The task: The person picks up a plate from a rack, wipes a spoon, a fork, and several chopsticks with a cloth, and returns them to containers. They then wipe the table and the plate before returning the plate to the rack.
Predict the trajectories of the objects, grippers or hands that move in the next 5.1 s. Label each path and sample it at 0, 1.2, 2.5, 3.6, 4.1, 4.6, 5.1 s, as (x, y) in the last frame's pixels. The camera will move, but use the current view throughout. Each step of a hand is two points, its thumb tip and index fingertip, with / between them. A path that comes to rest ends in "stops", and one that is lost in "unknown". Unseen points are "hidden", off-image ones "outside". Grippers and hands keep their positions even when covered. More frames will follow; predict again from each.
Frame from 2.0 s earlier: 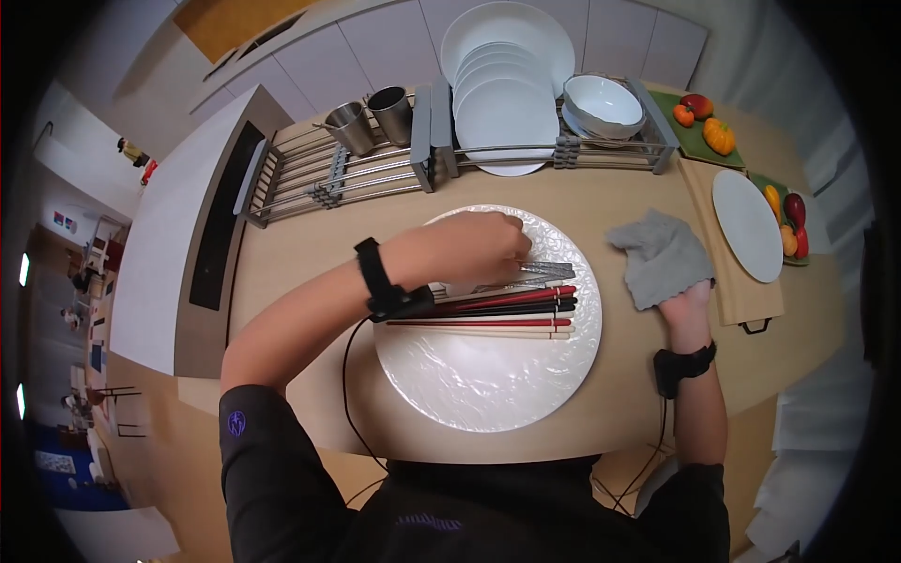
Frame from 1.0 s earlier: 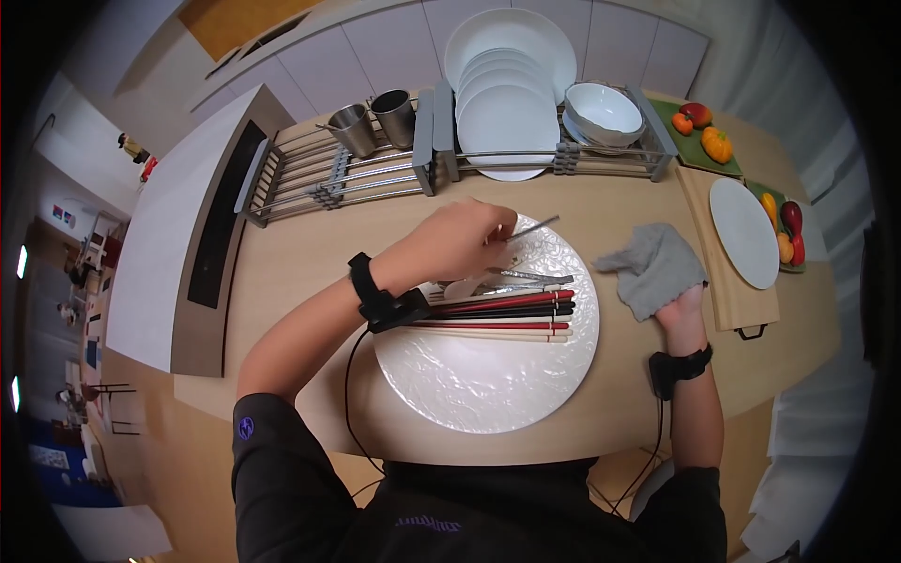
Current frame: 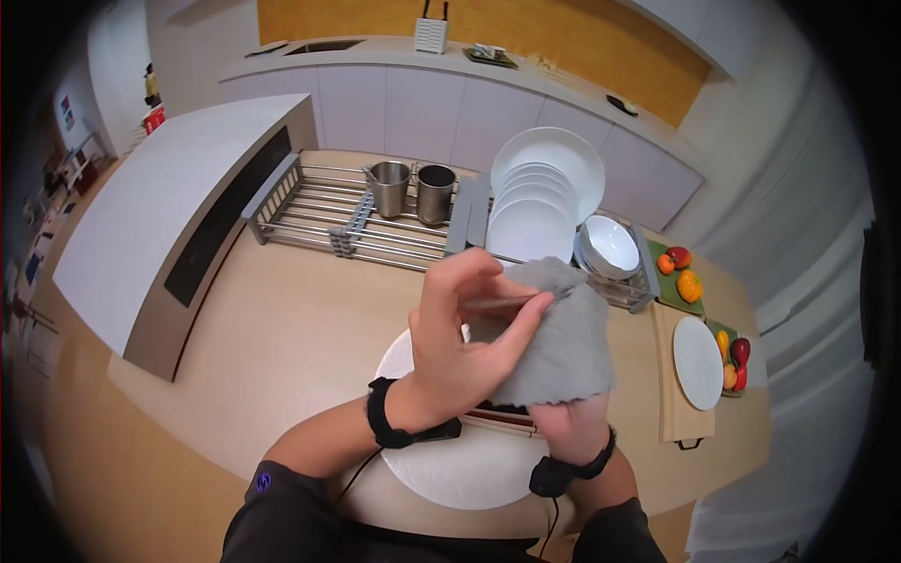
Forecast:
gray cloth: (558, 338) (641, 339) (603, 340) (638, 321) (642, 307) (631, 308) (645, 313)
metal fork: (542, 298) (621, 315) (612, 272) (615, 295) (610, 297) (608, 298) (616, 292)
left hand: (537, 301)/(500, 255) (559, 362)/(548, 370) (551, 348)/(556, 341) (546, 343)/(538, 346) (558, 361)/(547, 362) (550, 356)/(544, 357) (548, 339)/(541, 343)
right hand: (589, 326)/(546, 295) (644, 356)/(644, 313) (569, 352)/(569, 303) (637, 341)/(634, 297) (647, 335)/(644, 295) (640, 347)/(638, 306) (648, 340)/(646, 301)

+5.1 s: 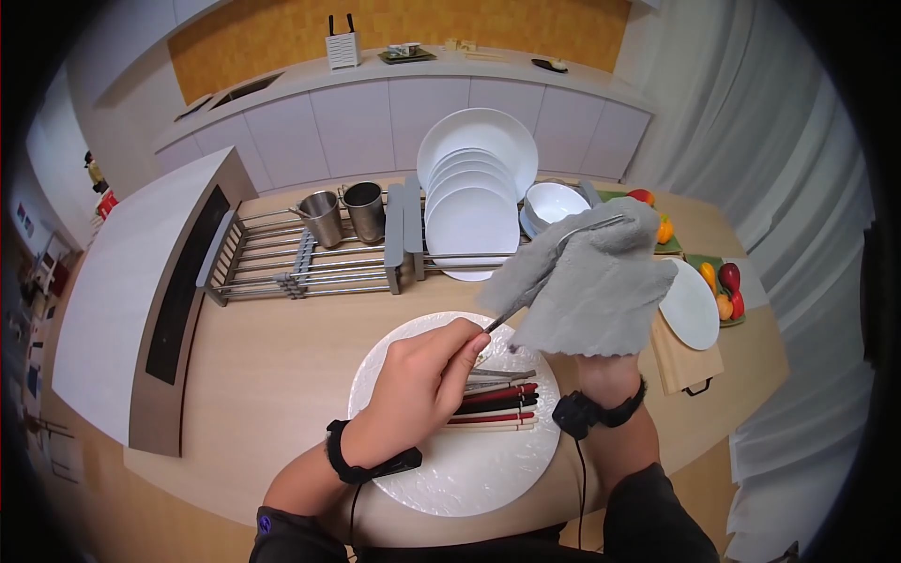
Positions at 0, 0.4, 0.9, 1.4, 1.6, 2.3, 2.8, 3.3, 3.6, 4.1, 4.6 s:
gray cloth: (591, 281) (664, 237) (565, 298) (605, 278) (617, 274) (563, 289) (577, 276) (604, 266) (611, 261) (558, 260) (559, 275)
metal fork: (546, 270) (482, 236) (526, 265) (545, 276) (551, 272) (529, 269) (541, 272) (554, 272) (552, 273) (503, 243) (526, 264)
left hand: (480, 341)/(476, 346) (421, 309)/(423, 323) (462, 331)/(461, 340) (465, 339)/(464, 351) (462, 341)/(463, 345) (474, 341)/(471, 346) (485, 349)/(480, 354) (481, 349)/(477, 356) (479, 345)/(475, 357) (454, 320)/(457, 340) (470, 334)/(467, 345)
right hand: (600, 310)/(590, 267) (695, 262)/(679, 226) (571, 320)/(559, 282) (601, 286)/(588, 247) (640, 295)/(625, 254) (566, 329)/(564, 283) (590, 307)/(588, 264) (622, 308)/(620, 267) (638, 305)/(636, 265) (579, 243)/(554, 225) (552, 325)/(545, 304)

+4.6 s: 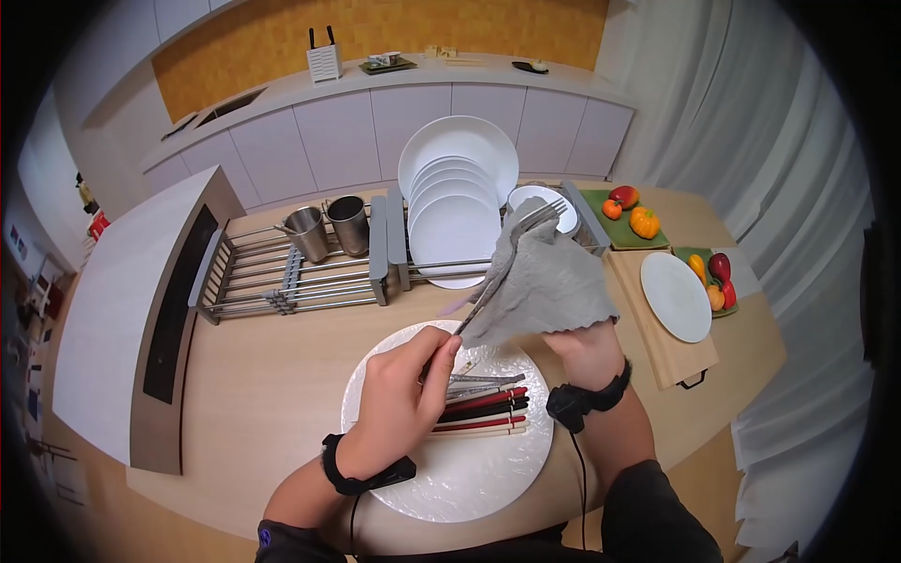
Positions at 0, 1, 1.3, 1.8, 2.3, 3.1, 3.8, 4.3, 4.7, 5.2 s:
gray cloth: (539, 279) (568, 256) (528, 286) (552, 272) (605, 241) (576, 257) (526, 283) (542, 273) (525, 267) (538, 283)
metal fork: (503, 270) (494, 255) (500, 267) (530, 277) (509, 268) (535, 281) (514, 282) (523, 275) (507, 269) (522, 274)
left hand: (451, 342)/(449, 353) (438, 334)/(440, 353) (444, 341)/(443, 353) (462, 351)/(458, 365) (441, 339)/(440, 361) (463, 359)/(459, 371) (470, 351)/(465, 362) (471, 348)/(465, 364) (443, 339)/(447, 356) (468, 355)/(464, 366)
right hand: (535, 329)/(527, 308) (588, 257)/(571, 233) (539, 329)/(534, 287) (587, 262)/(566, 235) (639, 231)/(619, 213) (563, 306)/(565, 272) (550, 272)/(532, 250) (583, 254)/(553, 232) (563, 244)/(539, 226) (582, 261)/(545, 240)

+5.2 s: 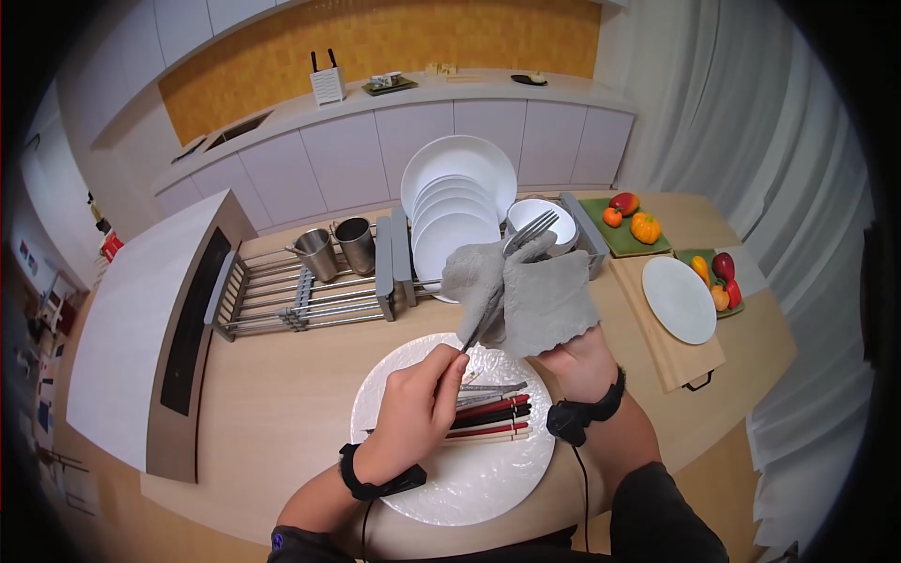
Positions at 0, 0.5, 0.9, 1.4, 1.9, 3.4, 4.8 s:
gray cloth: (528, 293) (578, 260) (634, 238) (624, 307) (617, 340) (600, 337) (541, 332)
metal fork: (498, 284) (522, 291) (393, 267) (276, 248) (293, 248) (290, 234) (290, 234)
metal fork: (473, 387) (473, 387) (473, 387) (473, 387) (473, 387) (455, 350) (500, 297)
left hand: (461, 362)/(458, 372) (471, 368)/(468, 375) (354, 329)/(360, 339) (247, 242)/(247, 267) (270, 229)/(266, 248) (460, 351)/(460, 344) (476, 360)/(478, 370)
right hand: (569, 270)/(533, 252) (622, 264)/(604, 236) (663, 229)/(647, 209) (645, 315)/(623, 294) (636, 323)/(623, 303) (623, 316)/(598, 301) (505, 344)/(504, 314)

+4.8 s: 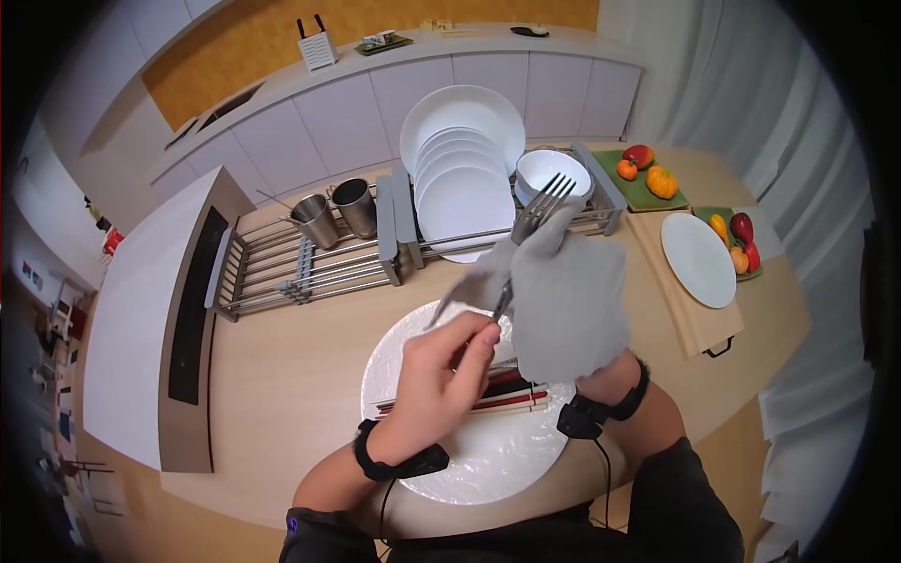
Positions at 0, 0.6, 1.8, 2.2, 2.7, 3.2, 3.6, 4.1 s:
gray cloth: (563, 298) (616, 275) (601, 302) (600, 303) (556, 306) (619, 275) (545, 370) (562, 376)
metal fork: (517, 260) (550, 284) (515, 308) (516, 334) (495, 337) (532, 284) (533, 285) (534, 303)
left hand: (492, 334)/(495, 344) (509, 354)/(512, 360) (504, 366)/(510, 372) (509, 373)/(512, 376) (499, 358)/(504, 363) (487, 352)/(489, 370) (477, 365)/(490, 395) (487, 393)/(474, 440)
right hand: (523, 313)/(521, 279) (564, 290)/(575, 241) (597, 301)/(574, 236) (572, 307)/(580, 231) (509, 310)/(521, 257) (581, 281)/(593, 225) (492, 385)/(481, 339) (500, 365)/(500, 318)

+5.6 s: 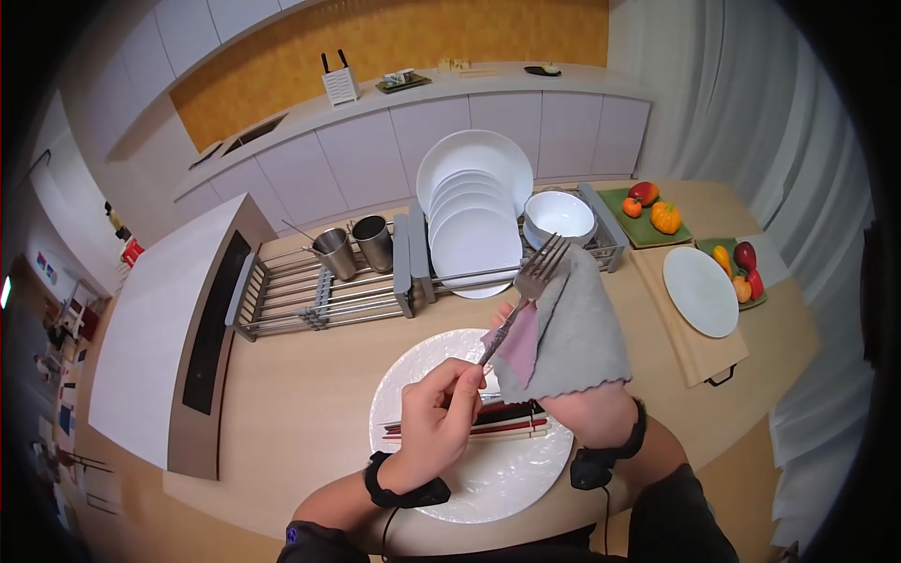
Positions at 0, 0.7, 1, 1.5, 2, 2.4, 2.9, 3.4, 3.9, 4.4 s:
gray cloth: (566, 327) (552, 294) (534, 302) (619, 248) (636, 216) (681, 241) (589, 380) (612, 394) (616, 409) (618, 419)
metal fork: (521, 303) (520, 301) (489, 347) (518, 310) (305, 263) (310, 252) stops
left hand: (474, 369)/(479, 389) (478, 362)/(482, 381) (476, 362)/(479, 383) (463, 368)/(467, 381) (291, 277)/(298, 297) (301, 257)/(305, 276) (297, 250)/(294, 262) (287, 243)/(277, 245) (333, 313)/(333, 314) (458, 400)/(463, 390)
right hand: (569, 288)/(541, 280) (525, 316)/(520, 278) (556, 318)/(543, 279) (626, 261)/(618, 236) (673, 244)/(648, 219) (728, 236)/(703, 210) (586, 288)/(565, 306) (621, 338)/(616, 333) (623, 405)/(620, 384) (591, 405)/(579, 401)

